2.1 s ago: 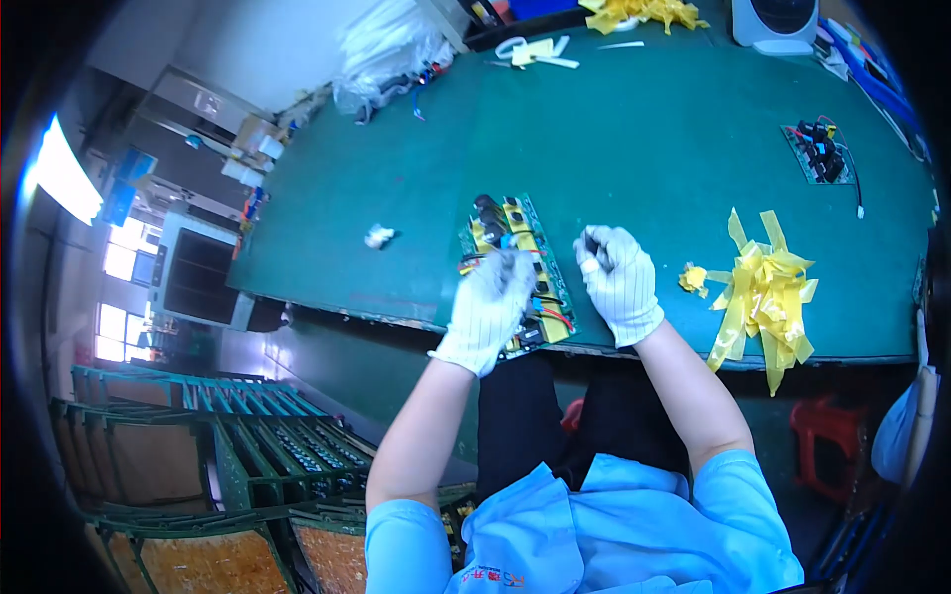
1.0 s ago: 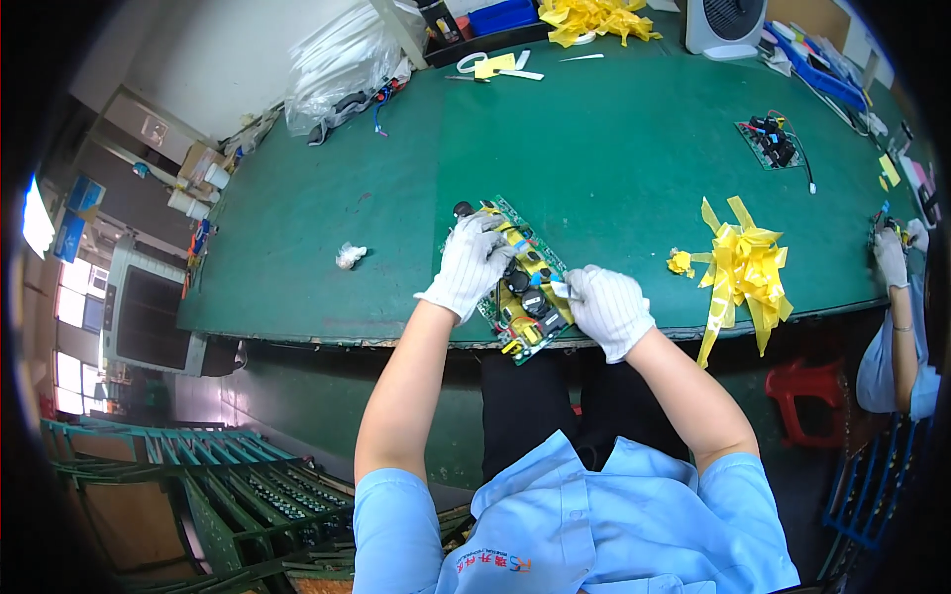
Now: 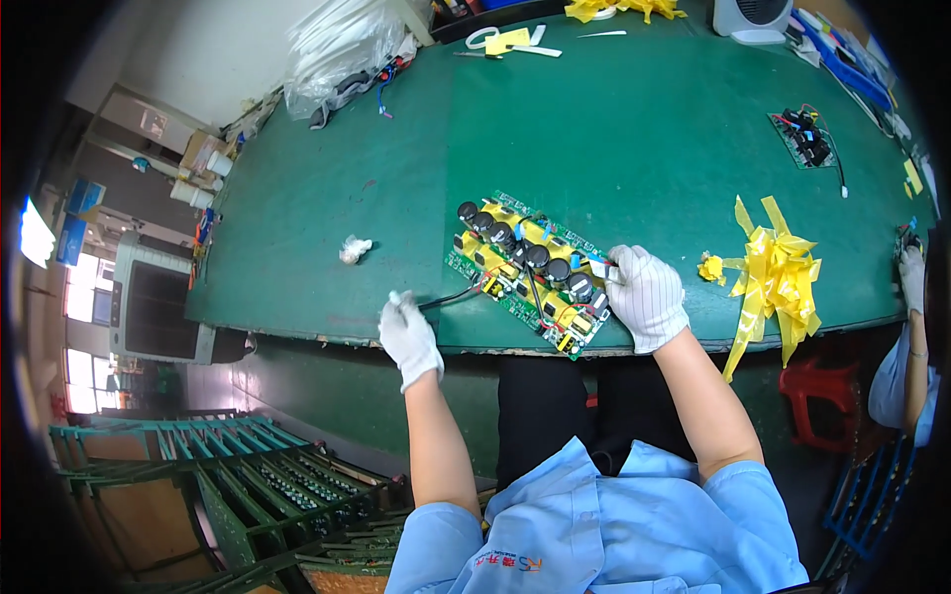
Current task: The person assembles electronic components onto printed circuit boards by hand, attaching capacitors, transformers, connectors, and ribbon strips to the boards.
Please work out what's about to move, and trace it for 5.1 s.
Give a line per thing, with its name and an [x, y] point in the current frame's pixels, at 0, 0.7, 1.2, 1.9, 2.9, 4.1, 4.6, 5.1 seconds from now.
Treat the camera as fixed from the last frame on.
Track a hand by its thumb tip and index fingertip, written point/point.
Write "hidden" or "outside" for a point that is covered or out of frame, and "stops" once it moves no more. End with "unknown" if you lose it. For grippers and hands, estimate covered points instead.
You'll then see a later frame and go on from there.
green circuit board with capacitors: [532, 272] [536, 272] [536, 270] [535, 271] [541, 270] [529, 279] [536, 277] [546, 314]
white utility knife: [603, 270] [602, 272] [601, 270] [603, 274] hidden [566, 254] [612, 208] [646, 325]
long yellow tape strip: [547, 245] [548, 245] [548, 242] [547, 241] [599, 271] [530, 240] [552, 253] [565, 290]
left hand: [404, 293]/[408, 295] [532, 277]/[508, 288] [523, 272]/[510, 270] [478, 378]/[497, 374] [506, 326]/[507, 314] [551, 263]/[518, 246] [582, 292]/[574, 247] [589, 338]/[576, 302]
right hand: [612, 269]/[615, 260] [612, 272]/[613, 260] [610, 270]/[611, 258] [610, 270]/[612, 259] [519, 244]/[523, 219] [570, 266]/[574, 262] [598, 216]/[617, 209] [654, 336]/[658, 322]

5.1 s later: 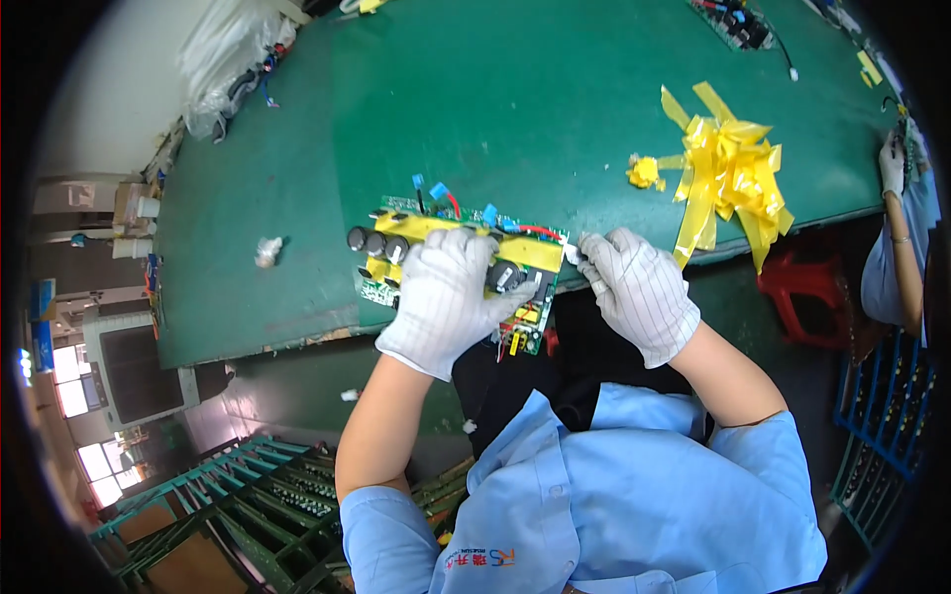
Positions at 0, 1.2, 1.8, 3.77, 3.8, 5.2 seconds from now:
green circuit board with capacitors: [458, 270] [462, 277] [459, 276] [472, 280] [472, 279] [478, 286]
white utility knife: [576, 255] [617, 294] [574, 250] hidden hidden hidden
long yellow tape strip: [473, 238] [511, 261] [498, 253] [457, 244] [456, 245] [707, 112]
left hand: [514, 285]/[487, 248] [535, 191]/[517, 183] [487, 179]/[474, 180] [406, 181]/[412, 190] [407, 180]/[412, 189] [367, 190]/[356, 175]
right hand: [589, 267]/[590, 250] [583, 300]/[580, 271] [588, 280]/[556, 249] [512, 313]/[506, 309] [521, 321]/[511, 316] [778, 229]/[757, 181]

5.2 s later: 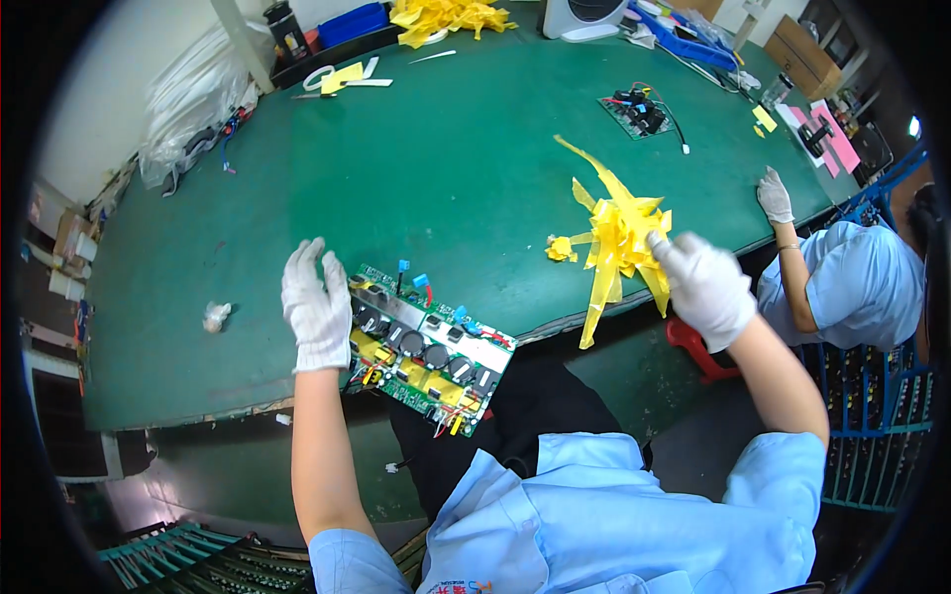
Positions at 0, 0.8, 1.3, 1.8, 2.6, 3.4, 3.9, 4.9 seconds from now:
green circuit board with capacitors: [423, 350] [420, 346] [397, 342] [369, 326] [388, 335] [390, 336] [391, 336] [386, 345]
white utility knife: hidden [660, 331] [608, 327] [547, 322] [499, 344] [479, 335] [470, 331] [461, 354]
left hand: [327, 259]/[316, 244] [460, 337]/[439, 325] [391, 360]/[393, 356] [354, 357]/[362, 349] [447, 304]/[435, 293] [446, 301]/[438, 291] [441, 301]/[437, 290] [447, 285]/[443, 293]
right hand: [675, 270]/[654, 236] [659, 341]/[657, 287] [567, 339]/[552, 291] [549, 334]/[548, 308] [519, 355]/[504, 345] [502, 338]/[483, 332] [491, 326]/[475, 333] [498, 353]/[467, 340]

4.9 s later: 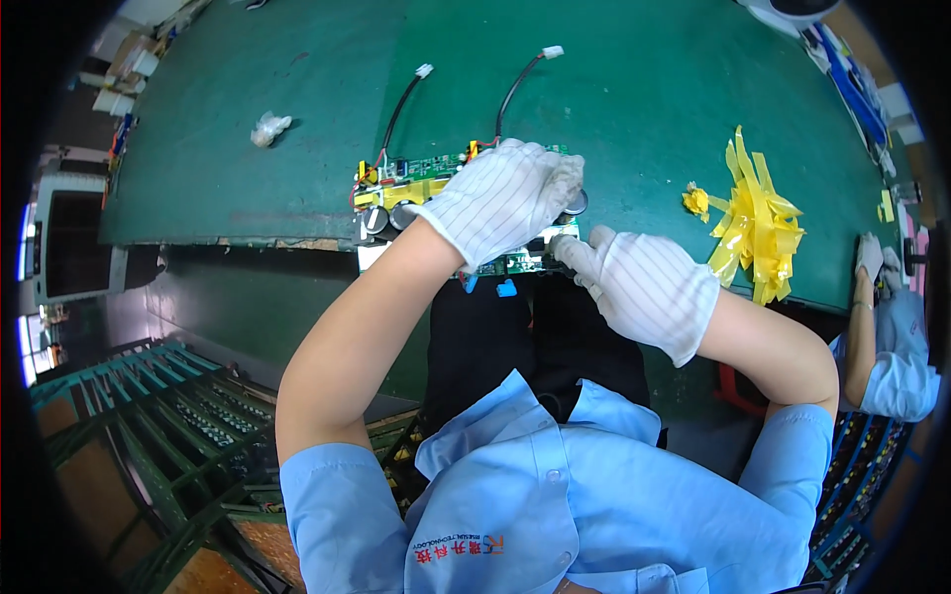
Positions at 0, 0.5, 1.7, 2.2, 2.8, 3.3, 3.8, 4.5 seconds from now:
white utility knife: [553, 261] [559, 258] [560, 238] [557, 236] [560, 237] [554, 237] [665, 219] hidden
left hand: [576, 177]/[558, 184] [578, 180]/[578, 162] [576, 135]/[570, 183] [577, 140]/[570, 169] [575, 138]/[564, 174] [573, 130]/[558, 161] [567, 150]/[563, 135] [411, 248]/[426, 206]
right hand: [595, 278]/[565, 248] [599, 274]/[581, 249] [591, 262]/[585, 236] [594, 264]/[583, 230] [587, 252]/[584, 229] [586, 253]/[576, 236] [671, 231]/[663, 202] [767, 282]/[766, 258]

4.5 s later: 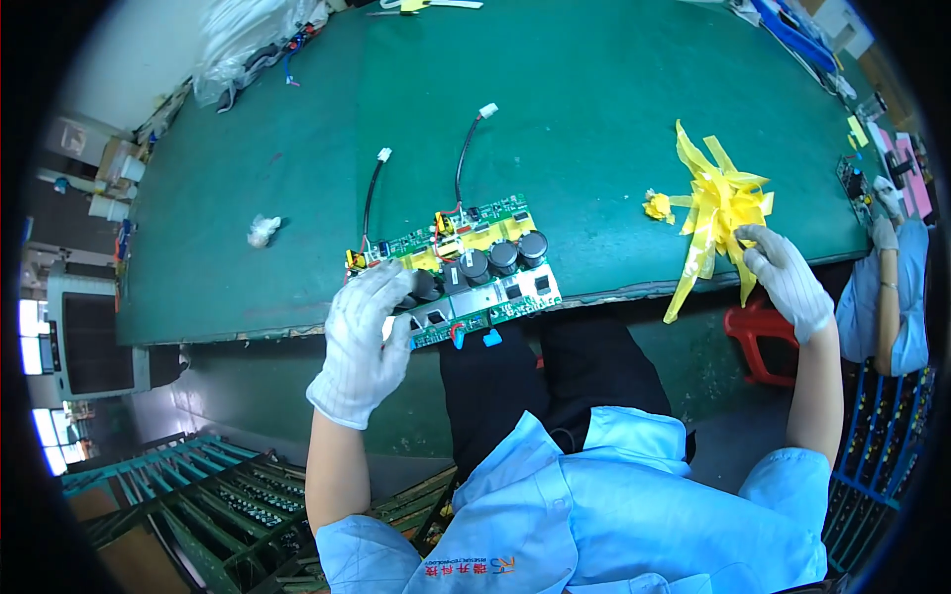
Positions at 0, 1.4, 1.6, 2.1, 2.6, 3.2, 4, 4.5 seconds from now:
green circuit board with capacitors: [453, 273] [421, 197] [402, 199] [405, 197] [405, 201] [403, 203] [406, 202] [410, 198]
left hand: [402, 317]/[405, 279] [355, 198]/[340, 167] [349, 175]/[345, 162] [397, 181]/[349, 178] [393, 182]/[340, 189] [390, 180]/[341, 187] [388, 172]/[336, 198] [385, 156]/[343, 205]
right hand: [747, 259]/[742, 235] [497, 118]/[499, 80] [434, 139]/[430, 94] [406, 165]/[418, 155] [403, 171]/[420, 163] [398, 176]/[420, 167] [402, 169]/[418, 161] [403, 152]/[423, 146]

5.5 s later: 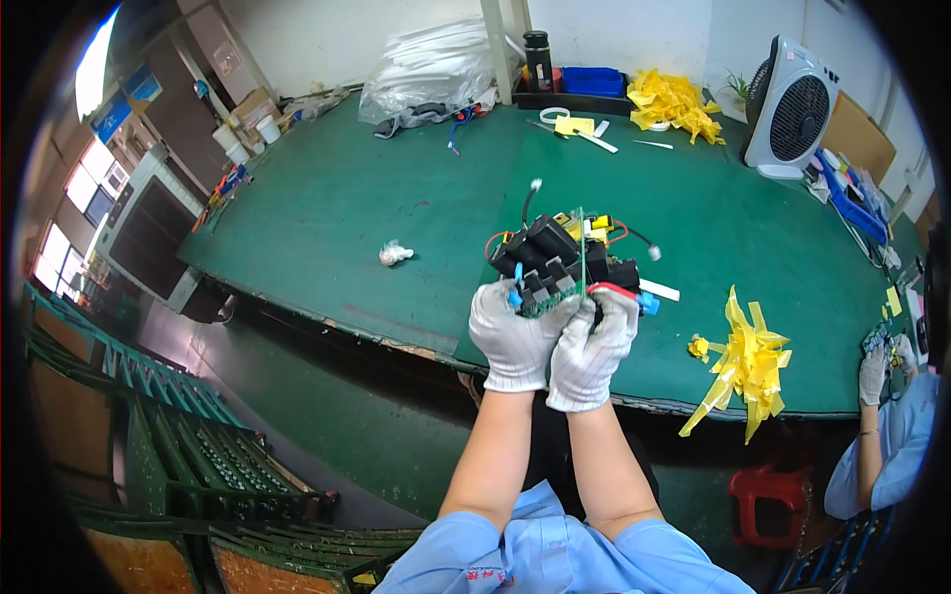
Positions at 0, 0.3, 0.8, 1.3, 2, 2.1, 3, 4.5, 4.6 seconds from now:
green circuit board with capacitors: [606, 270] [624, 279] [571, 331] [554, 350] stops
small green circuit board with capacitors: [538, 264] [546, 267] [480, 184] [530, 187] [523, 219] stops
white utility knife: [654, 288] [654, 288] [654, 288] [654, 288] [638, 281] [639, 280] [606, 373] stops
left hand: [582, 296]/[513, 293] [536, 298]/[503, 298] [488, 180]/[444, 190] [545, 205]/[512, 186] [588, 365]/[574, 359] [590, 362]/[571, 357] [598, 343]/[585, 318] stops
right hand: [578, 302]/[591, 292] [571, 348]/[589, 329] [520, 359]/[529, 348] [502, 425]/[505, 388] [644, 287]/[643, 282] [651, 289]/[651, 283] [620, 391]/[615, 367] stops

